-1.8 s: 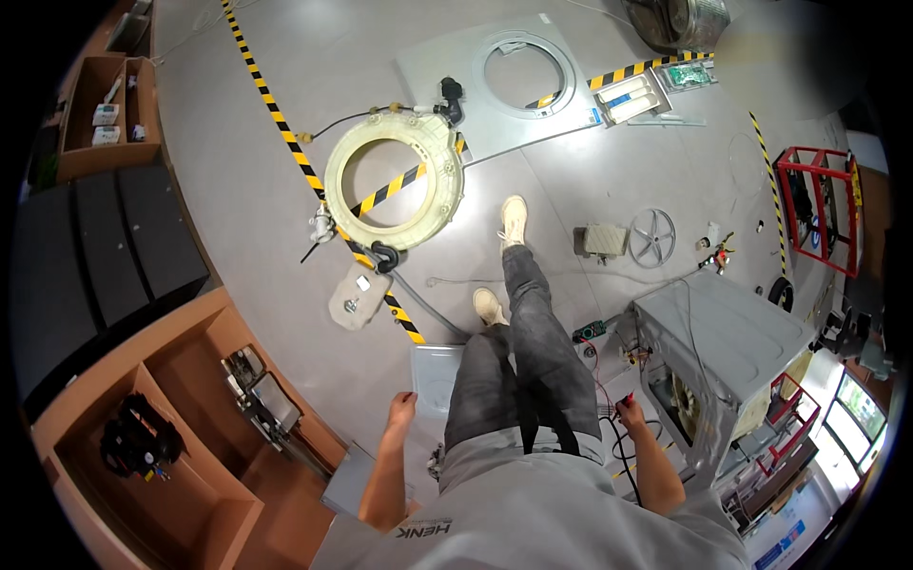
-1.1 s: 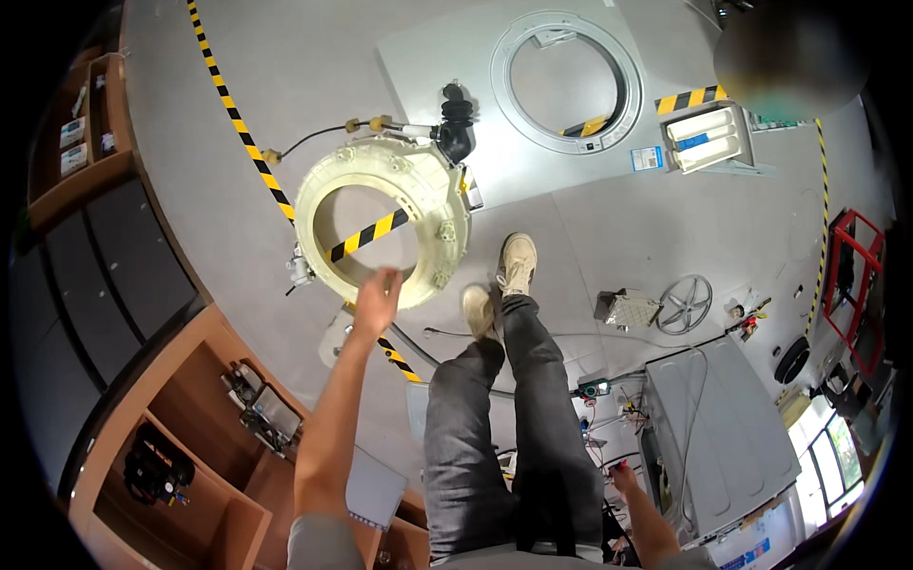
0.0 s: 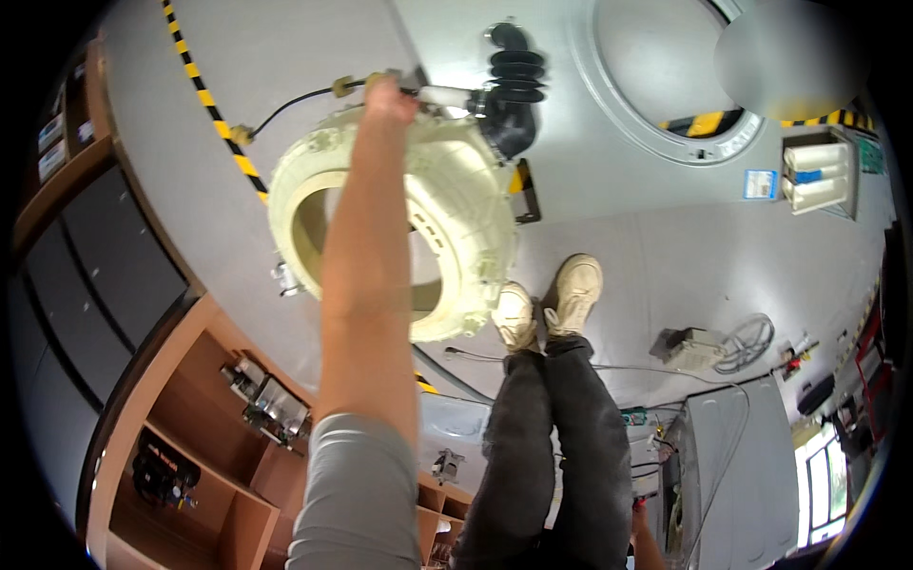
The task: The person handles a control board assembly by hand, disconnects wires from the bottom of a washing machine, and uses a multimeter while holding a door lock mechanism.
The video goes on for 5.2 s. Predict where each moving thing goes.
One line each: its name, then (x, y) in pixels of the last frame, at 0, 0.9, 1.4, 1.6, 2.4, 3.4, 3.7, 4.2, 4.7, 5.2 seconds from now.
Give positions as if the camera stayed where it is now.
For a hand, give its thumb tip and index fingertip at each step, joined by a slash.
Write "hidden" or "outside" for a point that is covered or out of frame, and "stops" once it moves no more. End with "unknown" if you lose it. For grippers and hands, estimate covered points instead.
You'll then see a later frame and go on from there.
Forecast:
thin black hose with yellow foam pads: (332, 88) (316, 69) (314, 52) (369, 16) (316, 59) stops
red and black multimeter probes: (638, 502) (636, 501) (634, 501) (634, 498) (630, 494) (602, 524) (599, 536) (621, 532) (612, 538) (595, 556)
left hand: (390, 72)/(396, 71) (370, 73)/(369, 72) (350, 49)/(356, 54) (403, 40)/(400, 46) (341, 101)/(318, 99) (335, 460)/(329, 449) (386, 515)/(377, 495) outside/(613, 568) (724, 558)/(734, 540) (748, 529)/(752, 513)
right hand: (624, 501)/(622, 501) (630, 501)/(628, 499) (627, 499)/(624, 498) (628, 499)/(625, 497) (623, 494)/(620, 494) (593, 528)/(595, 526) (596, 540)/(593, 534) (623, 537)/(613, 528) (618, 545)/(610, 532) (606, 557)/(600, 552)

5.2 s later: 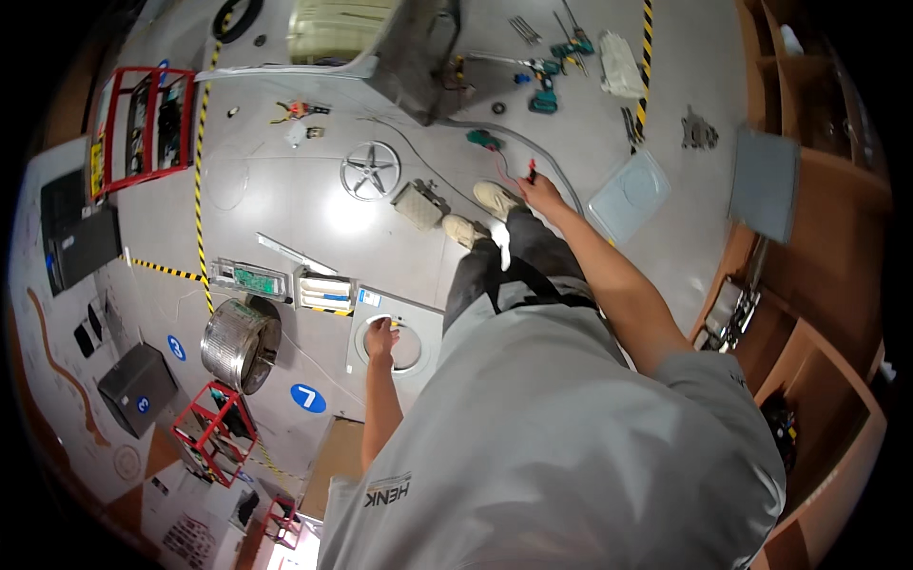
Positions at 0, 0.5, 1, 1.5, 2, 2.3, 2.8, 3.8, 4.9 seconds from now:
red and black multimeter probes: (532, 174) (520, 179) (523, 180) (529, 182) (534, 172) (538, 162) (508, 136) (549, 141) (454, 164)
left hand: (387, 319)/(389, 318) (387, 325)/(388, 323) (373, 316)/(374, 315) (375, 315)/(376, 313) (388, 311)/(389, 310) (405, 305)/(407, 308) (412, 319)/(415, 320) (437, 232)/(419, 238) (432, 204)/(403, 204)
right hand: (517, 177)/(521, 188) (513, 182)/(520, 181) (514, 184)/(523, 185) (519, 183)/(526, 185) (527, 173)/(530, 179) (531, 161)/(534, 168) (509, 137)/(513, 143) (544, 150)/(551, 156) (464, 164)/(467, 158)

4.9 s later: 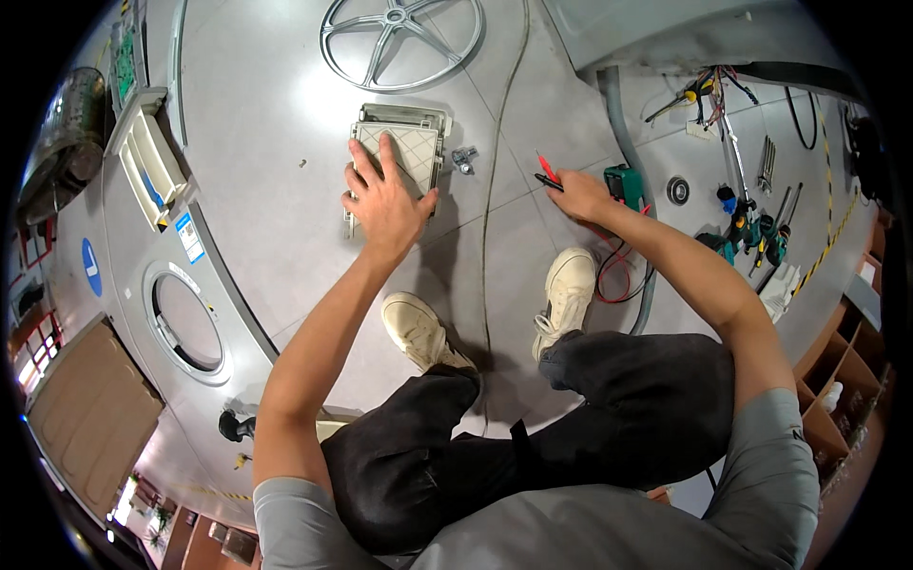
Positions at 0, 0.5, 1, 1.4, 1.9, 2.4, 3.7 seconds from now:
control board in beige plastic housing: (394, 168) (384, 172) (354, 168) (323, 175) (317, 172) (300, 177) (346, 138)
ribbed grey plastic housing cover: (405, 114) (405, 114) (398, 160) (391, 150) (416, 145) (406, 196) (414, 311)
left hand: (430, 194)/(383, 137) (414, 188)/(361, 131) (372, 169)/(332, 132) (317, 171)/(321, 139) (286, 169)/(325, 150) (239, 159)/(312, 118) (300, 107)/(387, 81)
right hand: (550, 192)/(561, 186) (457, 133)/(463, 149) (415, 124)/(426, 121) (387, 117)/(402, 102) (405, 99)/(433, 99) (445, 157)/(445, 140) (457, 204)/(457, 183)

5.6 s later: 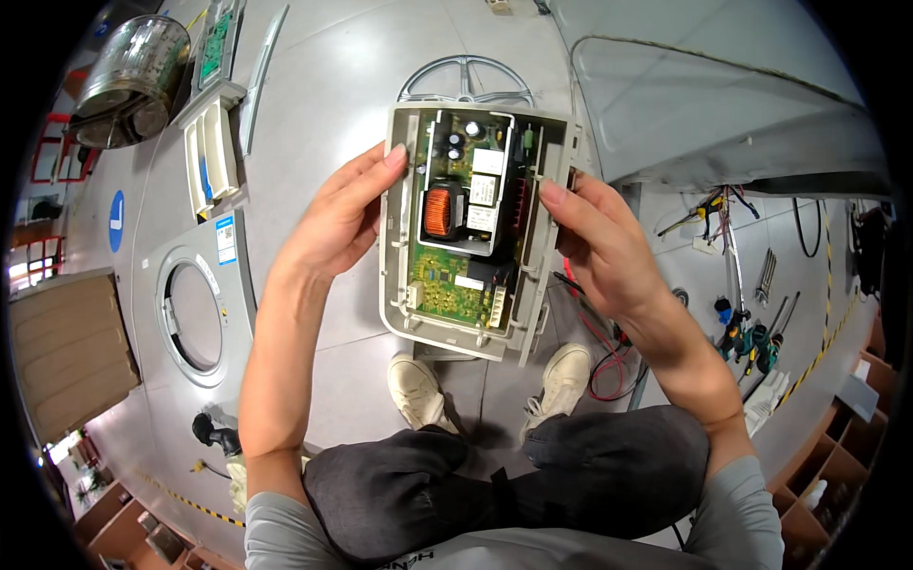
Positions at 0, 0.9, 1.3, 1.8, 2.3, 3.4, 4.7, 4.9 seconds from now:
control board in beige plastic housing: (471, 228) (470, 221) (471, 177) (480, 190) (471, 276) (477, 289) (401, 332) (404, 333)
left hand: (395, 146)/(429, 148) (390, 153)/(428, 154) (371, 129)/(407, 142) (306, 115)/(387, 126) (356, 216)/(406, 182) (372, 271)/(401, 184) (371, 274)/(428, 225) (376, 273)/(432, 228)
right hand: (551, 178)/(512, 176) (550, 163)/(507, 174) (561, 151)/(522, 141) (570, 186)/(530, 154) (545, 245)/(502, 210) (539, 198)/(495, 228) (461, 366)/(429, 323) (467, 363)/(436, 322)

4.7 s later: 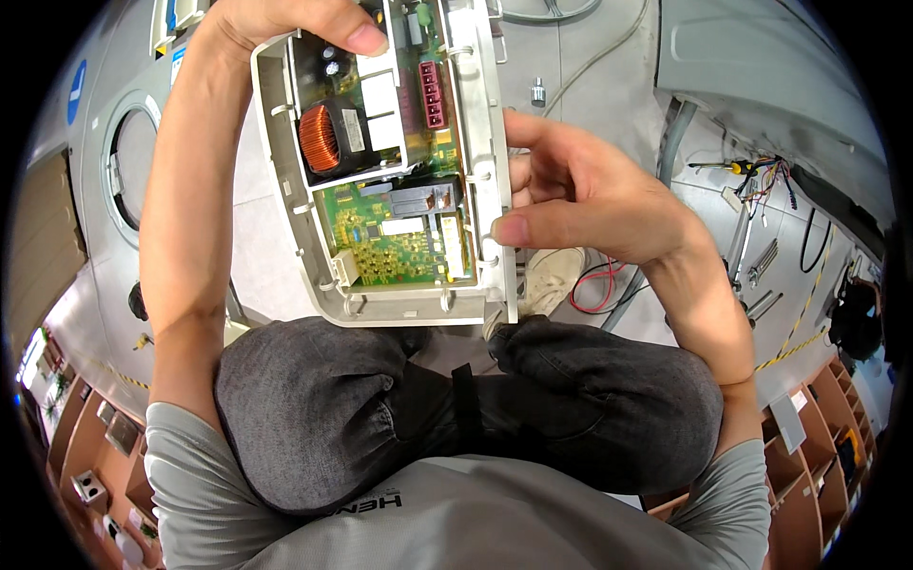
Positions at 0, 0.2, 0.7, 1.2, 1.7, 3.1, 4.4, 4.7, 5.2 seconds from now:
control board in beige plastic housing: (392, 164) (395, 167) (395, 170) (393, 170) (394, 174) (402, 171) (406, 153) (421, 157) (424, 157)
left hand: (364, 64)/(471, 27) (374, 61)/(477, 31) (382, 63)/(487, 35) (386, 65)/(482, 38) (373, 55)/(487, 40) (391, 63)/(492, 44) (414, 79)/(499, 48) (434, 94)/(511, 65) (444, 93)/(518, 68)
right hand: (492, 237)/(440, 159) (497, 235)/(449, 160) (503, 248)/(448, 164) (500, 252)/(446, 153) (495, 257)/(443, 166) (508, 254)/(449, 147) (484, 185)/(451, 149) (483, 177)/(464, 148) (490, 171)/(469, 155)

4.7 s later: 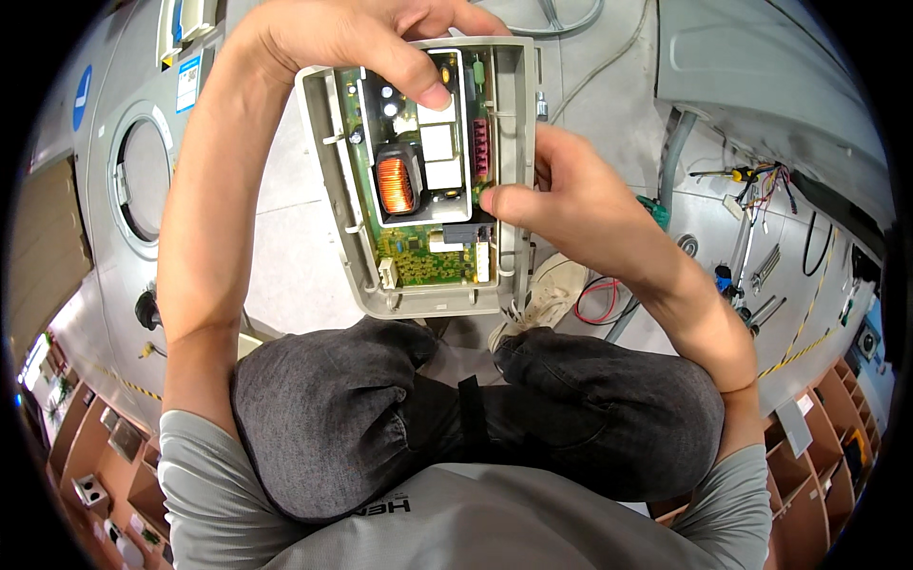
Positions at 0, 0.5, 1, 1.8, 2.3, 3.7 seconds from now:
red and black multimeter probes: hidden hidden hidden (605, 182) (604, 195) (634, 180)
control board in beige plastic housing: (427, 180) (430, 179) (430, 176) (442, 72) (434, 68) (415, 50)
left hand: (438, 118)/(511, 86) (448, 118)/(518, 89) (440, 126)/(501, 87) (379, 51)/(384, 40) (399, 59)/(393, 43) (366, 111)/(359, 104)
right hand: (487, 197)/(467, 167) (493, 191)/(472, 175) (487, 192)/(473, 176) (501, 183)/(497, 185) (613, 204)/(606, 209) (557, 213)/(564, 193)

